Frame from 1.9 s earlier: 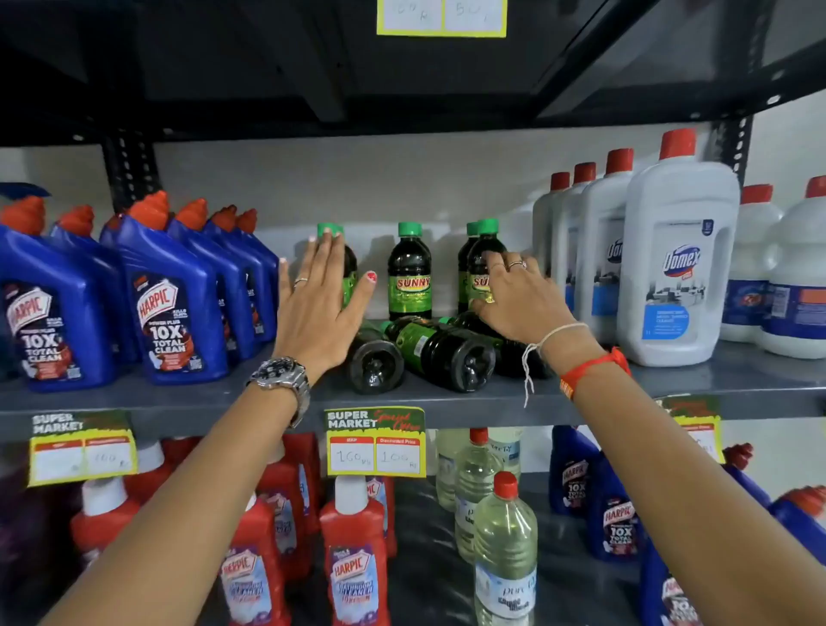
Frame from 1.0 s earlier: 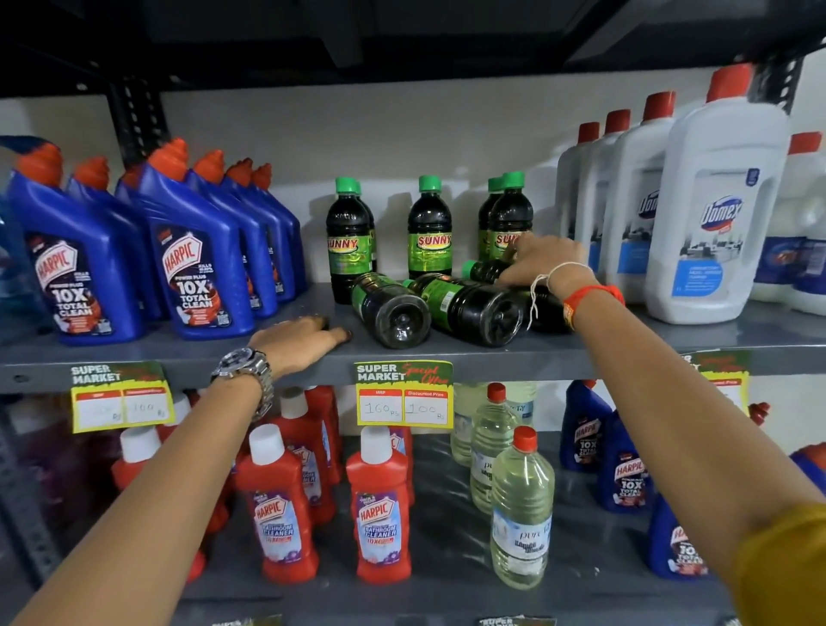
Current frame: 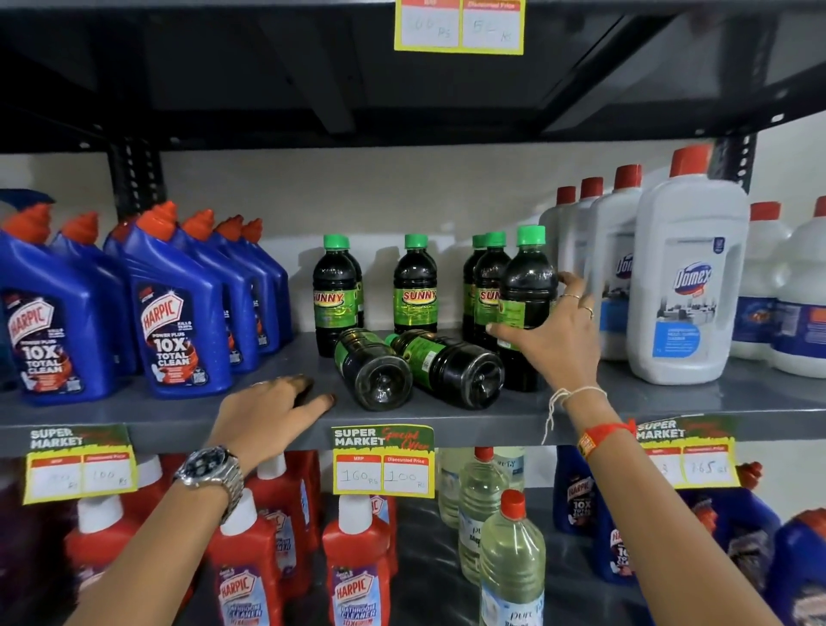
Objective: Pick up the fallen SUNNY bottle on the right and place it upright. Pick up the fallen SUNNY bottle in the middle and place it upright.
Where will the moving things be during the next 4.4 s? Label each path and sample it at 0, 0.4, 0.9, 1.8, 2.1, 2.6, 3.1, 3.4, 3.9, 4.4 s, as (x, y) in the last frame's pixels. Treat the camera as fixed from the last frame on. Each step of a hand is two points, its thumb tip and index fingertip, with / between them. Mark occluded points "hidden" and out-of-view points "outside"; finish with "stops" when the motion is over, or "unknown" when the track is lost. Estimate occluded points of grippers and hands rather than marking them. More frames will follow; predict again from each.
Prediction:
dark SUNNY bottle with green cap: (448, 367) (448, 367) (448, 367) (448, 367) (452, 368) (433, 324) (426, 314) stops
left hand: (332, 389)/(318, 367) (328, 389)/(317, 369) (323, 393)/(316, 375) (327, 398)/(320, 379) stops
right hand: (488, 328)/(557, 276) (505, 327)/(539, 296) (514, 339)/(539, 308) (450, 299)/(477, 258) (404, 357)/(423, 337) (406, 315)/(430, 277) (401, 316)/(434, 261) (392, 315)/(467, 259) (400, 324)/(459, 267) (406, 334)/(456, 285)

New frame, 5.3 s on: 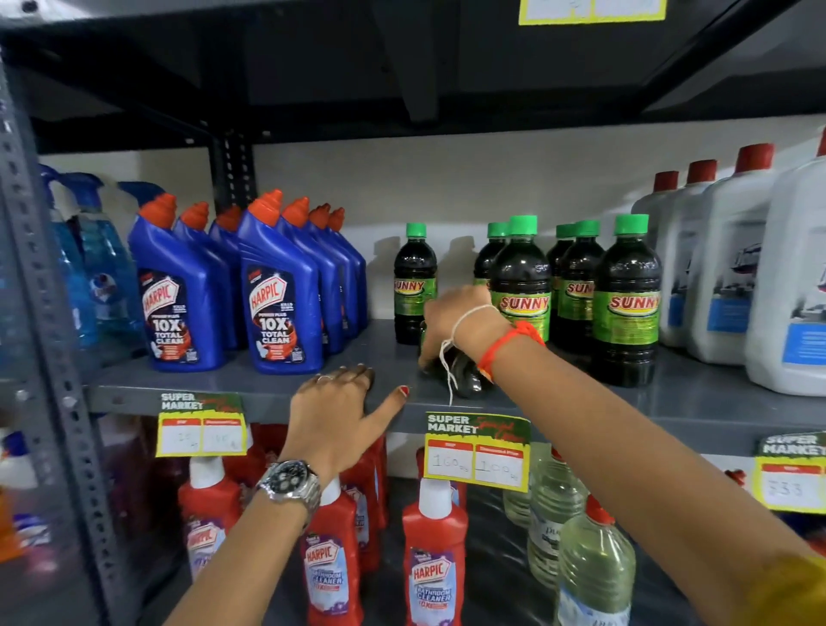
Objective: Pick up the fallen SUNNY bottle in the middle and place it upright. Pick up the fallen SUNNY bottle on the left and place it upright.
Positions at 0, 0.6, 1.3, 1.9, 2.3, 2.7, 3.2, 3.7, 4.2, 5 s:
dark SUNNY bottle with green cap: (521, 297) (521, 297) (521, 297) (521, 297) (521, 297) (518, 301) (517, 300) (504, 300) stops
dark SUNNY bottle with green cap: (456, 361) (421, 286) (412, 302) stops
left hand: (406, 389)/(372, 374) (402, 389)/(369, 382) (402, 390)/(372, 372) (402, 391)/(373, 371) (401, 388)/(371, 367) (420, 361)/(373, 302) (412, 362)/(407, 328) (412, 361)/(402, 328) (404, 362)/(360, 316) (407, 391)/(368, 376)
right hand: (418, 358)/(434, 327) (397, 288)/(438, 236) (385, 330)/(447, 287) (383, 337)/(438, 297) (404, 338)/(440, 293) (506, 351)/(546, 304) (500, 363)/(533, 316) (490, 362)/(523, 318) (568, 336)/(612, 313) (591, 356)/(638, 323)

